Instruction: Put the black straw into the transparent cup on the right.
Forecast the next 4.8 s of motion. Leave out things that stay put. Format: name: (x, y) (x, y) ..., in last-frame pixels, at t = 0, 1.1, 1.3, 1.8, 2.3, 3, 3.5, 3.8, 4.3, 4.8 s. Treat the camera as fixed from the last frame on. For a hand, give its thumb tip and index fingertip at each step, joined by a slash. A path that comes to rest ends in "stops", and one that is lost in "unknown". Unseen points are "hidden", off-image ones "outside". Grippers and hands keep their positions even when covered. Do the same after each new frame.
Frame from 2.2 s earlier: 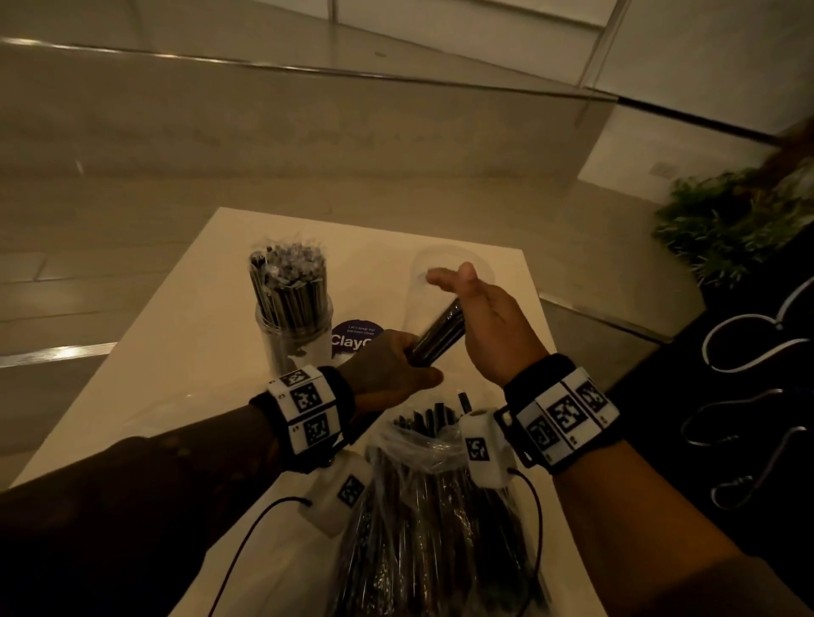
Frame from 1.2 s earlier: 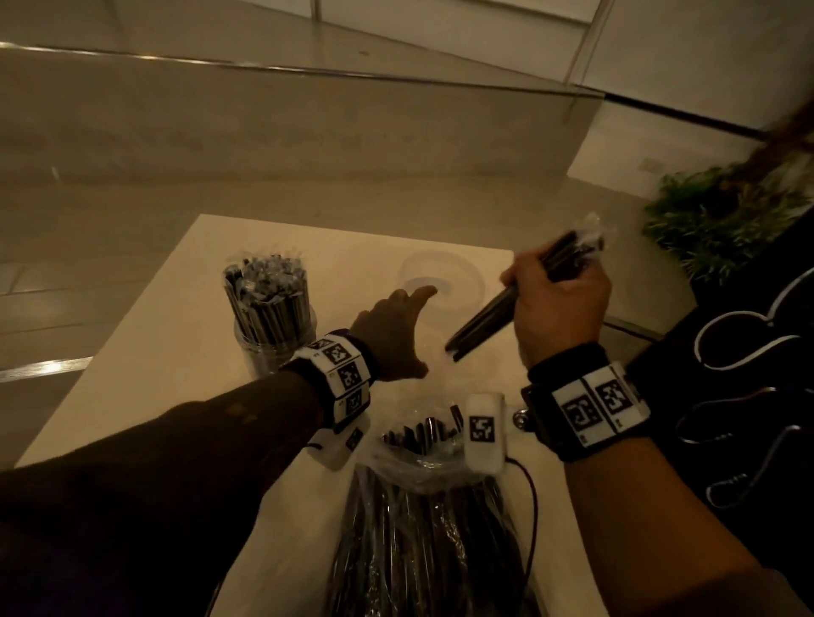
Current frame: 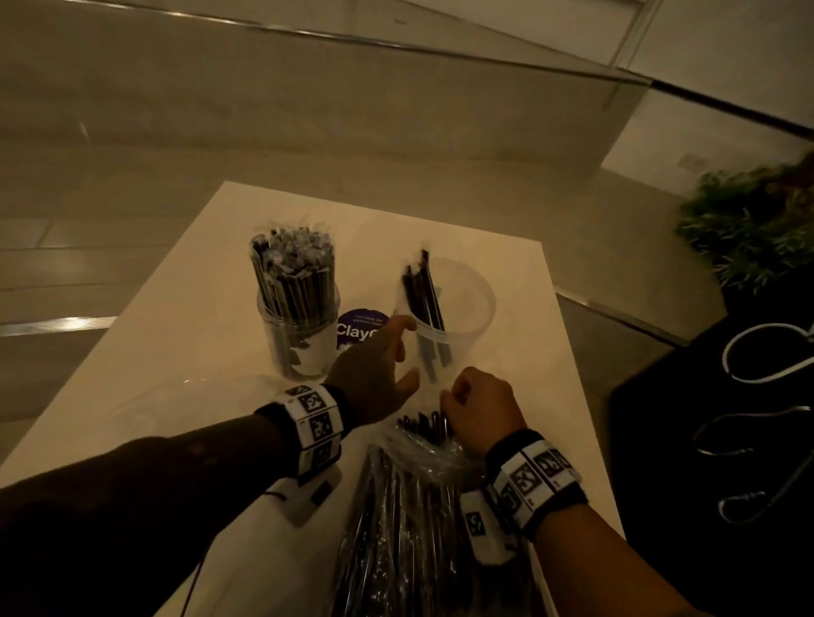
bundle of wrapped black straws: hidden (495, 304) (445, 333) (435, 339) (533, 296) (448, 283) hidden hidden hidden hidden
bundle of wrapped black straws: hidden hidden hidden hidden hidden hidden hidden hidden (472, 380) (434, 346)
left hand: (423, 372)/(416, 322) (415, 363)/(414, 329) (453, 380)/(445, 359) (437, 378)/(419, 373) (439, 385)/(440, 315) (430, 330)/(430, 303) (402, 398)/(380, 373) (402, 408)/(387, 375) (411, 420)/(391, 378) (445, 388)/(435, 378)
right hand: (443, 392)/(455, 398) (506, 221)/(510, 231) (451, 258)/(465, 256) (479, 257)/(451, 268) (518, 256)/(530, 257) (420, 286)/(450, 265) (414, 416)/(441, 418) (398, 417)/(410, 423) (458, 305)/(467, 315) (476, 252)/(493, 243)

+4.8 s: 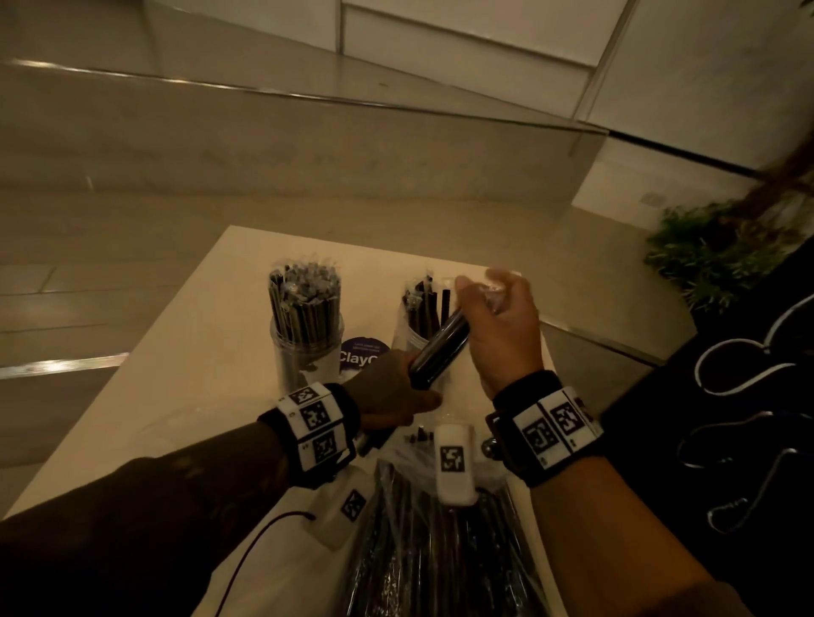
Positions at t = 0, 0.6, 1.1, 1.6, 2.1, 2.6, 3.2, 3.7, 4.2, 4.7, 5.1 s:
bundle of wrapped black straws: (432, 359) (430, 358) (534, 274) (443, 303) hidden hidden hidden hidden hidden hidden hidden
bundle of wrapped black straws: hidden hidden hidden hidden hidden hidden hidden (480, 352) (427, 355) (427, 347) (509, 273)
left hand: (443, 397)/(434, 387) (446, 381)/(447, 377) (443, 380)/(436, 332) (430, 346)/(431, 331) (408, 396)/(395, 382) (404, 438)/(385, 414) (391, 431)/(381, 412) (396, 398)/(384, 408) (438, 395)/(427, 388) (451, 363)/(446, 369) (440, 378)/(428, 330)
right hand: (464, 277)/(477, 270) (462, 298)/(461, 290) (521, 245)/(526, 244) (425, 309)/(441, 299) (470, 363)/(478, 360) (395, 444)/(405, 445) (407, 439)/(409, 442) (486, 287)/(493, 283) (449, 271)/(482, 239) (447, 291)/(468, 276) (496, 244)/(499, 245)

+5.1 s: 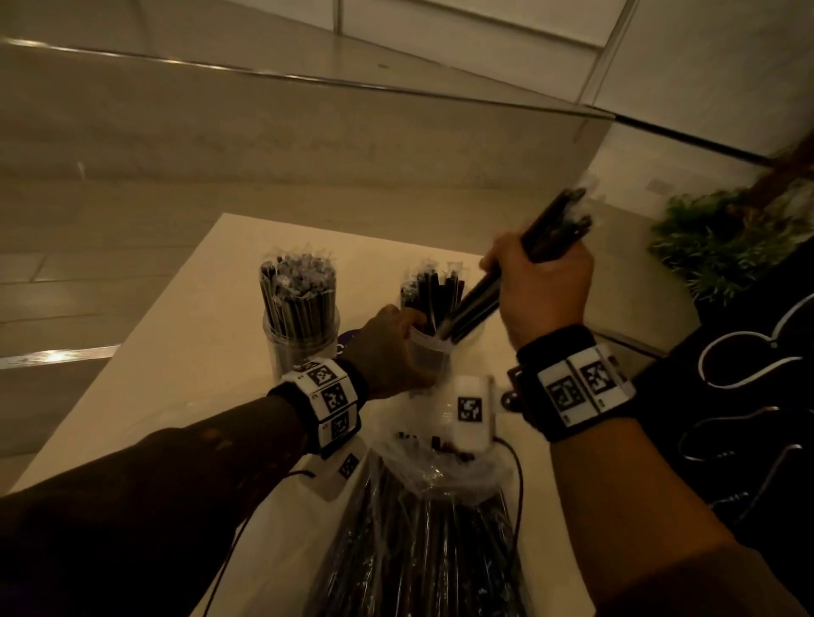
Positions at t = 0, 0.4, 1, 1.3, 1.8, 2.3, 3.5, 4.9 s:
bundle of wrapped black straws: (513, 267) (456, 285) hidden hidden hidden hidden hidden hidden
bundle of wrapped black straws: hidden hidden hidden hidden hidden (426, 418) (425, 362) (452, 293)
left hand: (439, 374)/(426, 325) (424, 334)/(418, 327) (428, 332)/(417, 326) (428, 336)/(415, 316) (392, 427)/(376, 427) (382, 418)/(359, 405) (442, 397)/(430, 374) (435, 339)/(434, 323)
right hand: (499, 236)/(501, 237) (434, 280)/(447, 273) (410, 273)/(416, 256) (456, 275)/(456, 277) (390, 436)/(406, 431) (412, 413)/(411, 420) (431, 283)/(425, 280) (430, 297)/(465, 279)

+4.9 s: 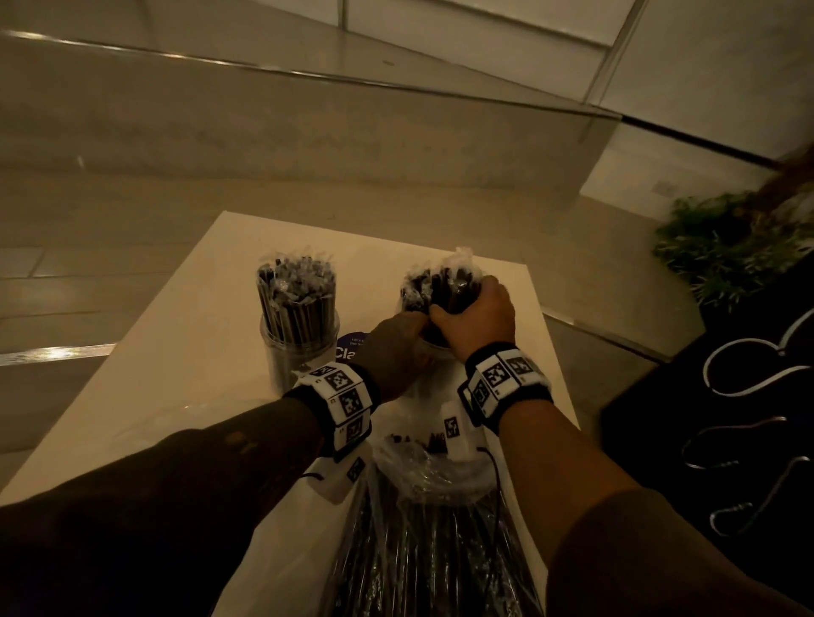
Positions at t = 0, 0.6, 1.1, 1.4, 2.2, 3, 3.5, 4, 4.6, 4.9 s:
bundle of wrapped black straws: hidden hidden hidden hidden (433, 434) (457, 356) (456, 374) (472, 364) (459, 300) hidden
left hand: (438, 346)/(436, 329) (432, 348)/(432, 332) (388, 388)/(364, 372) (393, 439)/(378, 453) (379, 444)/(368, 446) (456, 392)/(455, 362) (467, 407)/(457, 391) (496, 393)/(495, 346) (443, 343)/(439, 336) (441, 345)/(438, 338)
right hand: (432, 302)/(469, 283) (430, 281)/(444, 258) (418, 442)/(435, 438) (383, 443)/(396, 447) (411, 392)/(423, 379) (473, 283)/(475, 291) (504, 277)/(453, 297) (468, 325)/(473, 328) (438, 294)/(458, 283) (445, 258)/(485, 232)

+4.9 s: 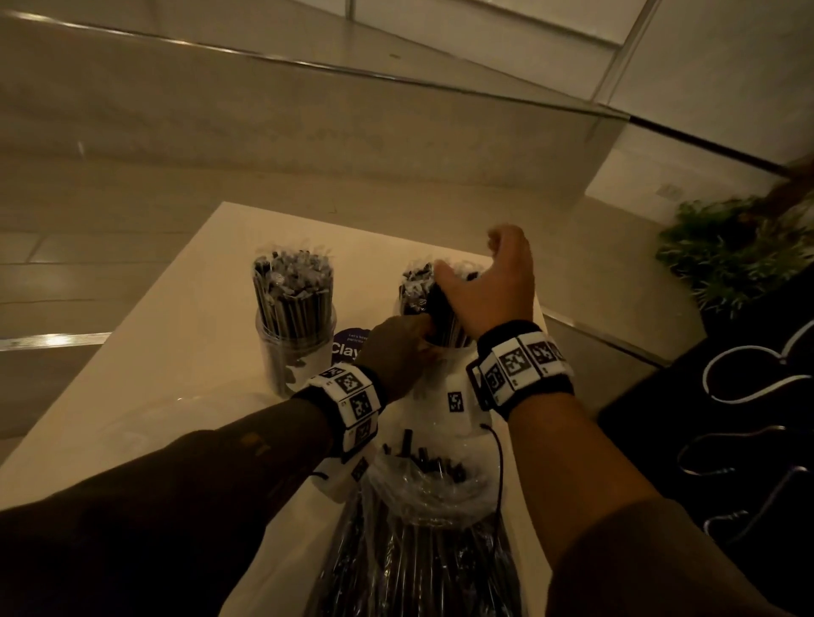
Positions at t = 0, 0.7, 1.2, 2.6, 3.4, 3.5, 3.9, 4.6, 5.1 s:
bundle of wrapped black straws: hidden hidden hidden (442, 383) (522, 269) (498, 278) (456, 299) hidden hidden
left hand: (438, 344)/(435, 337) (422, 344)/(417, 334) (386, 440)/(372, 423) (466, 406)/(451, 402) (450, 356)/(443, 326) (447, 346)/(443, 323) (430, 351)/(440, 320) (409, 373)/(387, 360) (387, 439)/(358, 406)
right hand: (444, 256)/(487, 230) (453, 301)/(446, 314) (377, 459)/(393, 463) (465, 280)/(454, 298) (539, 207)/(543, 213) (504, 220)/(505, 223) (435, 285)/(466, 265) (428, 376)/(434, 392) (380, 436)/(382, 446)

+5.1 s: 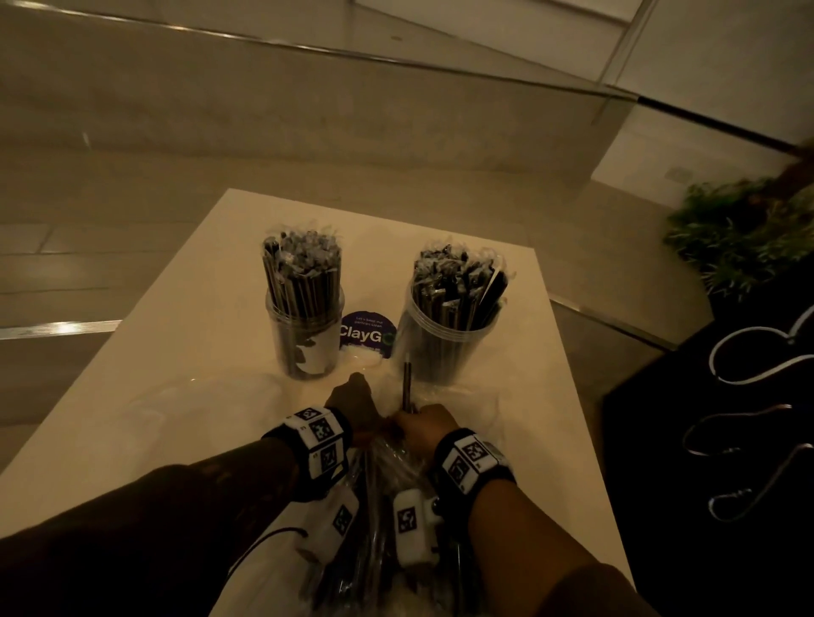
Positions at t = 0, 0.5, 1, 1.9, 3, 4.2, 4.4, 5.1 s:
bundle of wrapped black straws: (408, 420) (428, 407) (491, 327) (448, 351) (488, 266) hidden hidden hidden
left hand: (395, 416)/(366, 385) (387, 421)/(360, 391) (432, 378)/(426, 342) (472, 378)/(465, 366) (456, 326)/(449, 311) (448, 330)/(439, 327) (422, 369)/(405, 358) (389, 421)/(364, 384)
right hand: (389, 413)/(391, 423) (411, 403)/(414, 383) (491, 275)/(498, 275) (477, 253)/(458, 253) (462, 258)/(476, 250) (452, 349)/(455, 366) (425, 438)/(445, 432) (424, 383)/(428, 364)

